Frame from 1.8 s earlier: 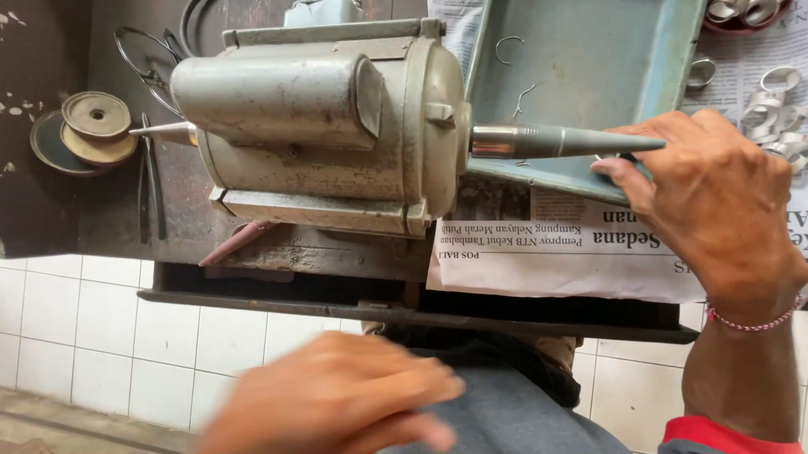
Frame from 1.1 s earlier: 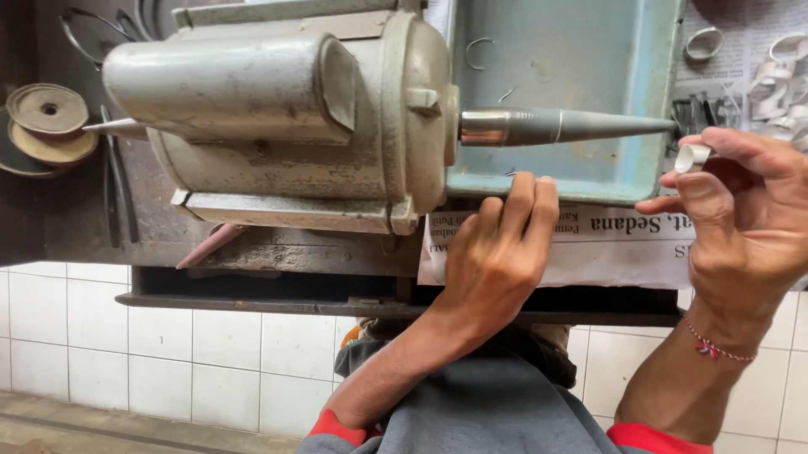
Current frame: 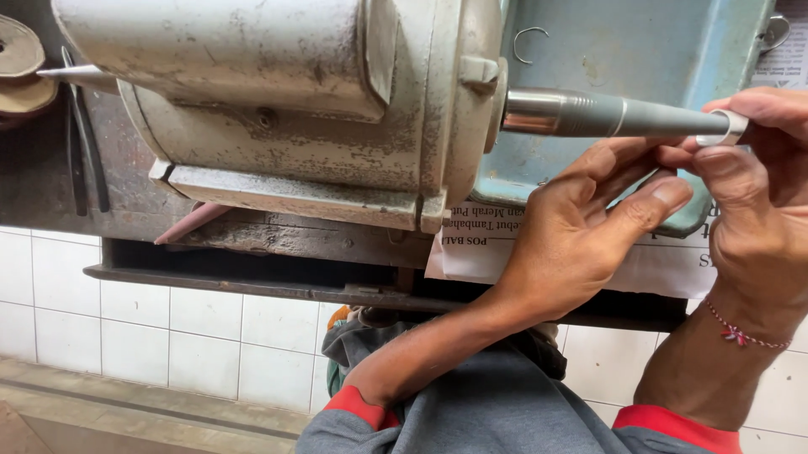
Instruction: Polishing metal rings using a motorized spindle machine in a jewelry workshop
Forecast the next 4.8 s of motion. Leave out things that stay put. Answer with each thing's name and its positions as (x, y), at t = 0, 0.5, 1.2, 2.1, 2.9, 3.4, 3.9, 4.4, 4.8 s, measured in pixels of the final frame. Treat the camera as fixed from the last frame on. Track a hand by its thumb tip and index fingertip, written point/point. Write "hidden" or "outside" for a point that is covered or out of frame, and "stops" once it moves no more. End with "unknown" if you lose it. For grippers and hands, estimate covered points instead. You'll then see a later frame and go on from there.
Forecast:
silver ring: (723, 129) (694, 121) (686, 121) stops
light blue tray: (615, 88) (615, 88) (615, 88) (605, 120) (594, 97) stops
left hand: (677, 192)/(678, 143) (661, 178)/(669, 120) (659, 177)/(659, 110) (614, 250)/(602, 231) (637, 178)/(636, 133) (636, 169)/(634, 135) (637, 168)/(638, 129) (641, 166)/(644, 128) (634, 168)/(636, 132)
right hand: (713, 139)/(740, 107) (678, 128)/(710, 102) (669, 125)/(691, 101) (674, 122)/(697, 97) (670, 127)/(687, 96) (681, 128)/(689, 98) (678, 132)/(685, 98) (675, 125)/(675, 99) (670, 136)/(686, 93)

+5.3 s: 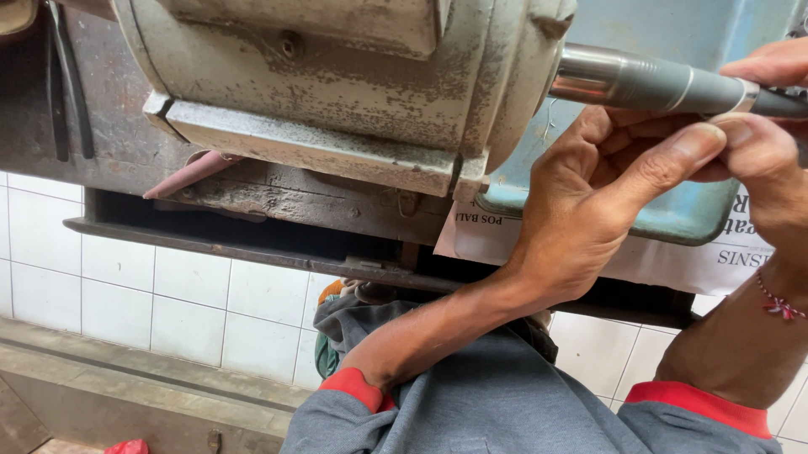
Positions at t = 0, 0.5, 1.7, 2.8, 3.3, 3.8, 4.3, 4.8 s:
silver ring: (746, 98) (746, 99) (748, 98) (746, 94) (749, 93) (747, 92) (749, 92) (795, 118)
left hand: (700, 142)/(699, 102) (695, 144)/(694, 108) (691, 141)/(691, 111) (690, 139)/(694, 109) (692, 141)/(702, 107) (693, 140)/(698, 107) (691, 138)/(703, 108) (737, 194)/(753, 166)
right hand: (739, 106)/(737, 73) (729, 114)/(736, 75) (727, 110)/(737, 74) (728, 106)/(727, 79) (731, 104)/(721, 84) (732, 101)/(719, 82) (730, 105)/(719, 89) unknown

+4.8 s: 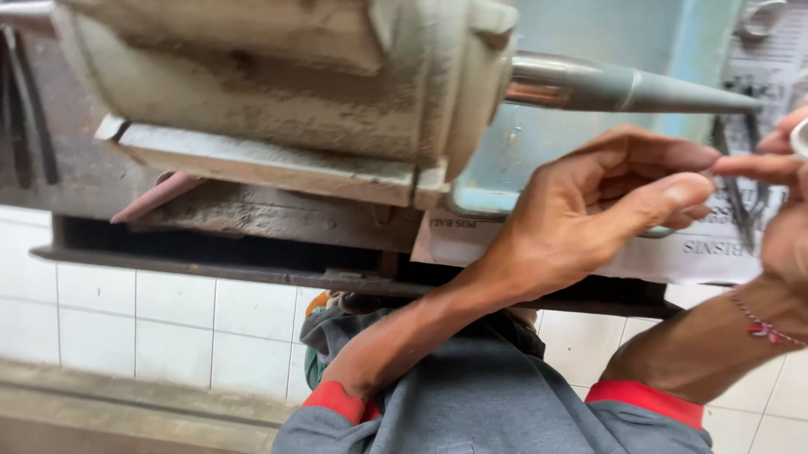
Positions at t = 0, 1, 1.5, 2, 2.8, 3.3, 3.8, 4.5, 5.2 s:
silver ring: (743, 112) outside (774, 176) (764, 178) (753, 136) (742, 105) (696, 92) (683, 92) (685, 90)
left hand: (692, 189)/(706, 161) (709, 190)/(720, 171) (735, 204)/(749, 177) (729, 180)/(737, 170) (701, 168)/(716, 140) (683, 156)/(697, 118) (656, 142)/(668, 106) (647, 137)/(664, 101) (645, 136)/(659, 101)

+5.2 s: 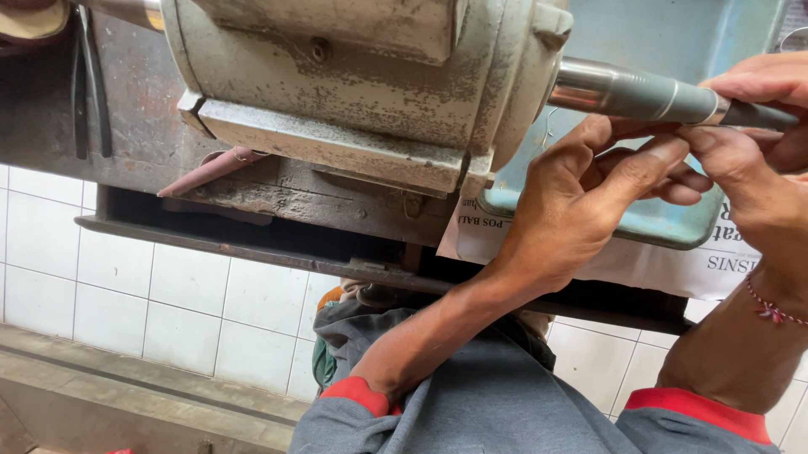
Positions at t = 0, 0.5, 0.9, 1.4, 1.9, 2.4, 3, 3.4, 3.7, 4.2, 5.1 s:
right hand: (694, 114)/(718, 94) (699, 119)/(723, 89) (698, 118)/(726, 87) (698, 117)/(726, 89) (693, 119)/(723, 90) (698, 119)/(723, 88) (710, 117)/(732, 83) (709, 112)/(731, 84) (711, 116)/(729, 84) (707, 115)/(726, 85) (705, 110)/(718, 84)

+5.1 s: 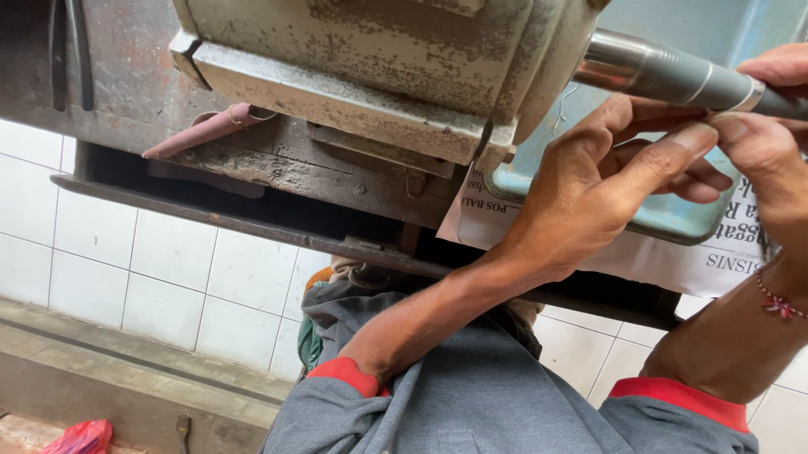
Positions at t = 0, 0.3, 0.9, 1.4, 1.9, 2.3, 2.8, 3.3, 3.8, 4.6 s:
right hand: (730, 102)/(745, 76) (731, 103)/(740, 79) (722, 102)/(742, 80) (725, 102)/(740, 82) (734, 107)/(733, 90) (724, 104)/(744, 77) (726, 103)/(735, 84) (730, 106)/(732, 90) (719, 107)/(718, 85) (729, 108)/(723, 87)

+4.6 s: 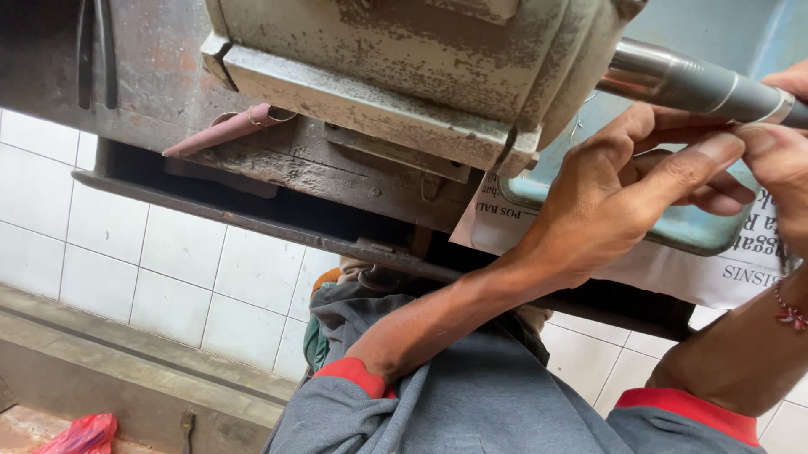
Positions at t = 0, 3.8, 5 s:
silver ring: (780, 108) hidden (718, 170)

